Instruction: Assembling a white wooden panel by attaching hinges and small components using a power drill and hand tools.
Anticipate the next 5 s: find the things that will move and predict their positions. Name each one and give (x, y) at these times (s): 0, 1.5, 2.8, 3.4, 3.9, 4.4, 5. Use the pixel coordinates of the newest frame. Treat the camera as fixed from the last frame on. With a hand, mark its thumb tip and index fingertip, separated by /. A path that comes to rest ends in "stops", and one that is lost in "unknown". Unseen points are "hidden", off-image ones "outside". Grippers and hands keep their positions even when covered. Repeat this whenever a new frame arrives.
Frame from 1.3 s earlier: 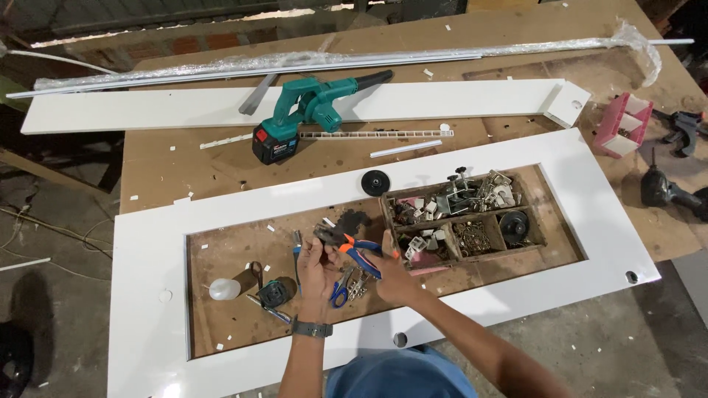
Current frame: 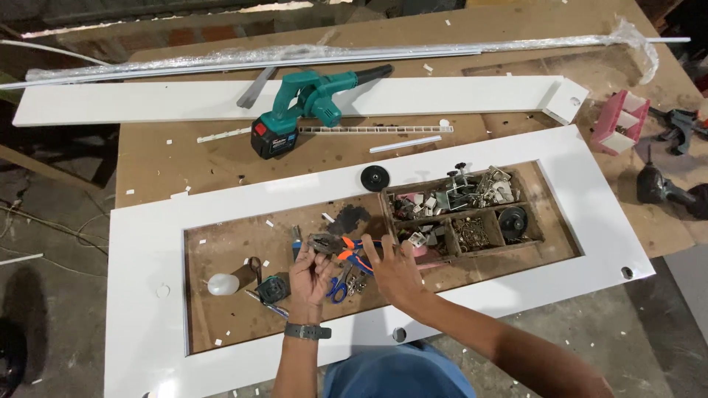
left hand: (310, 248)/(314, 240) (262, 291)/(262, 293) (498, 324)/(478, 277) (479, 322)/(475, 280) (481, 323)/(474, 282) (481, 320)/(475, 283) (612, 267)/(611, 250)
right hand: (387, 272)/(369, 236) (309, 274)/(303, 257) (628, 272)/(628, 270) (617, 261)/(620, 258) (611, 261)/(613, 260) (616, 264)/(618, 262) (628, 265)/(636, 263)

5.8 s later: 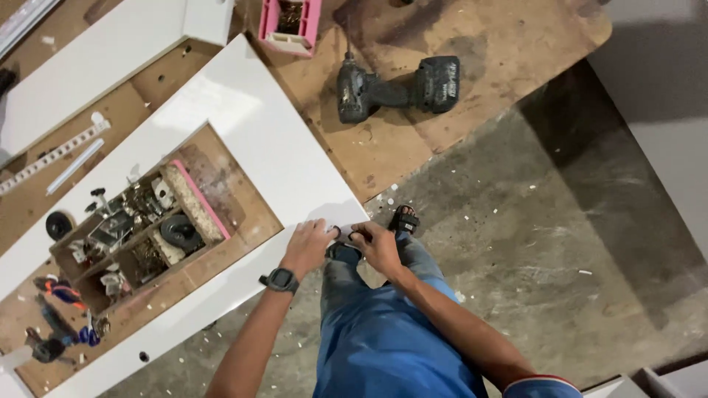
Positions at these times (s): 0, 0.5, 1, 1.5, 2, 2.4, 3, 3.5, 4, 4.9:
orange and blue pliers: (61, 291) (61, 291) (61, 291) (61, 291) (61, 291) (61, 291) (61, 291) (61, 291) (61, 291) (138, 324)
small metal blade piece: hidden hidden hidden (345, 218) (333, 233) (334, 228) (339, 226) (340, 240) (340, 253) hidden
left hand: (322, 243)/(335, 231) (285, 255)/(267, 233) (250, 276)/(239, 261) (247, 275)/(239, 258) (268, 287)/(243, 256) (271, 284)/(249, 256) (271, 285)/(252, 252) (260, 287)/(247, 257) (176, 321)/(156, 318) (200, 345)/(200, 326)
right hand: (353, 235)/(355, 227) (334, 236)/(331, 234) (336, 221)/(335, 220) (341, 214)/(346, 213) (317, 232)/(338, 217) (316, 225)/(333, 219) (327, 225)/(341, 220) (327, 240)/(343, 220) (326, 248)/(341, 234) (200, 327)/(221, 285)

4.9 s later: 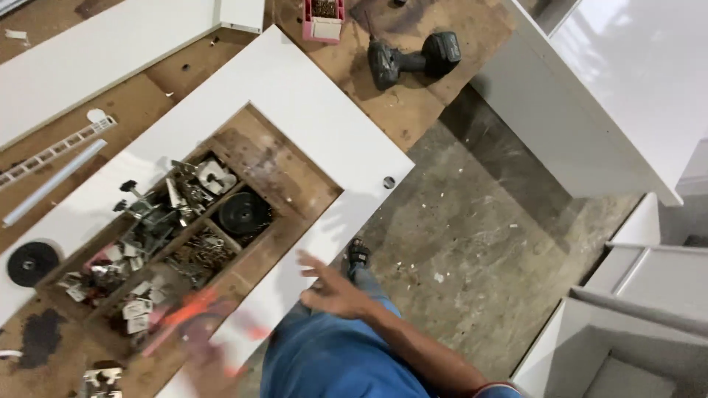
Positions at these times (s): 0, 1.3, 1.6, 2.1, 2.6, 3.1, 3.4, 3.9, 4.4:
orange and blue pliers: (201, 323) (428, 194) (416, 189) (416, 181) (432, 176) (391, 132) (404, 127) stops
left hand: (252, 352)/(241, 334) (346, 249)/(330, 210) (337, 239)/(328, 210) (334, 232)/(329, 207) (343, 238)/(330, 209) (368, 222)/(384, 212) (376, 217)/(382, 206) (370, 222)/(369, 215) (373, 219)/(374, 214)
right hand: (305, 291)/(305, 251) (430, 217)/(422, 186) (428, 215)/(414, 189) (424, 212)/(413, 186) (431, 205)/(429, 170) (392, 157)/(396, 124) (411, 175)/(423, 167) (408, 187)/(400, 190) (409, 183)/(391, 200)

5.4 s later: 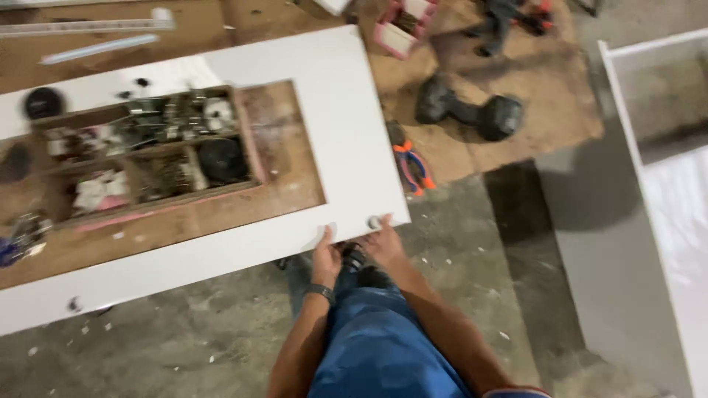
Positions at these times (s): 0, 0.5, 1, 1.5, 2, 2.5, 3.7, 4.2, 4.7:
metal cabinet hinge: hidden hidden hidden (243, 110) (366, 209) (361, 200) (363, 206) (360, 215) (355, 213)
metal cabinet hinge: hidden hidden hidden hidden (205, 173) hidden hidden hidden (279, 261)
left hand: (327, 233)/(334, 225) (279, 264)/(293, 268) (137, 150)/(138, 139) (187, 101)/(179, 99) (211, 175)/(216, 168) (327, 222)/(345, 194) (330, 216)/(349, 187) (326, 220)/(350, 201) (284, 238)/(275, 209)
right hand: (387, 217)/(364, 222) (398, 218)/(384, 220) (236, 121)/(245, 116) (261, 121)/(270, 115) (372, 196)/(376, 199) (359, 198)/(399, 204) (373, 202)/(366, 206) (366, 198)/(363, 201) (363, 196)/(359, 204)

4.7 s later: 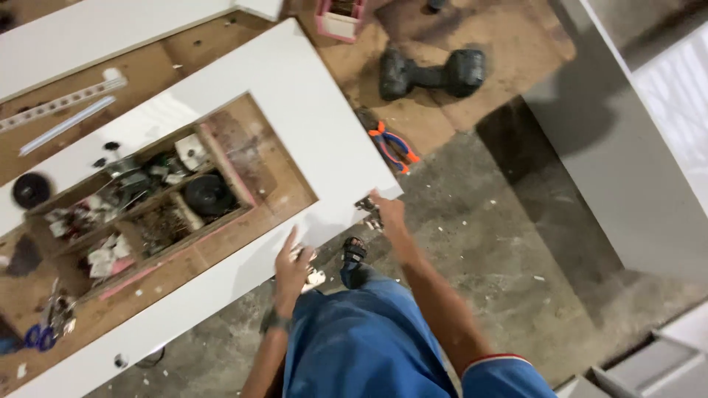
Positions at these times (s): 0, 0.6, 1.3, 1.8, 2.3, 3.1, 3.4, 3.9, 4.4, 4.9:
metal cabinet hinge: (370, 211) (390, 217) (380, 214) stops
metal cabinet hinge: (311, 275) (107, 383) (46, 384) (81, 385) (98, 377) (127, 359) stops
metal cabinet hinge: (63, 315) (63, 315) (63, 315) (63, 315) (63, 315) (119, 278) (51, 319) outside outside outside
left hand: (311, 251)/(296, 227) (112, 379)/(107, 371) (90, 374)/(72, 371) (121, 384)/(111, 374) (123, 348)/(135, 344) (121, 360)/(130, 353) outside outside outside outside
right hand: (374, 193)/(372, 201) (390, 198)/(389, 203) (315, 243)/(332, 229) (134, 374)/(92, 361) (134, 394)/(91, 363) (128, 274)/(135, 268) (58, 309)/(67, 305) outside outside outside

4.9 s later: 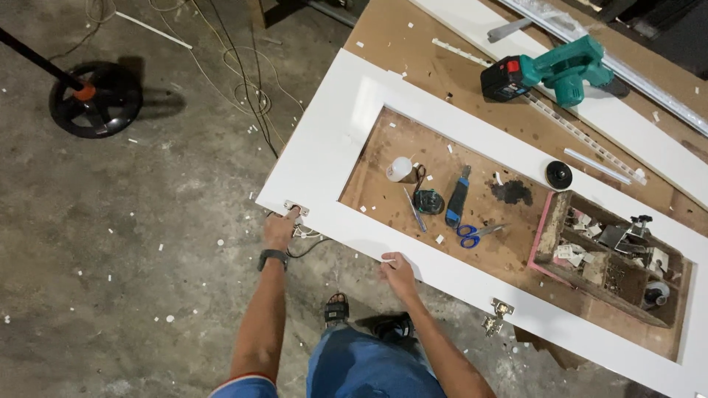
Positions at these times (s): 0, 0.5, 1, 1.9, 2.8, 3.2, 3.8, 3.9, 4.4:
metal cabinet hinge: (295, 212) (277, 215) hidden hidden hidden hidden hidden hidden hidden
left hand: (298, 211)/(287, 218) (276, 213)/(268, 220) (391, 236)/(397, 226) (576, 255)/(581, 234) outside outside outside outside outside
right hand: (382, 264)/(383, 258) (372, 275)/(374, 266) (508, 357)/(505, 345) outside outside outside outside outside outside

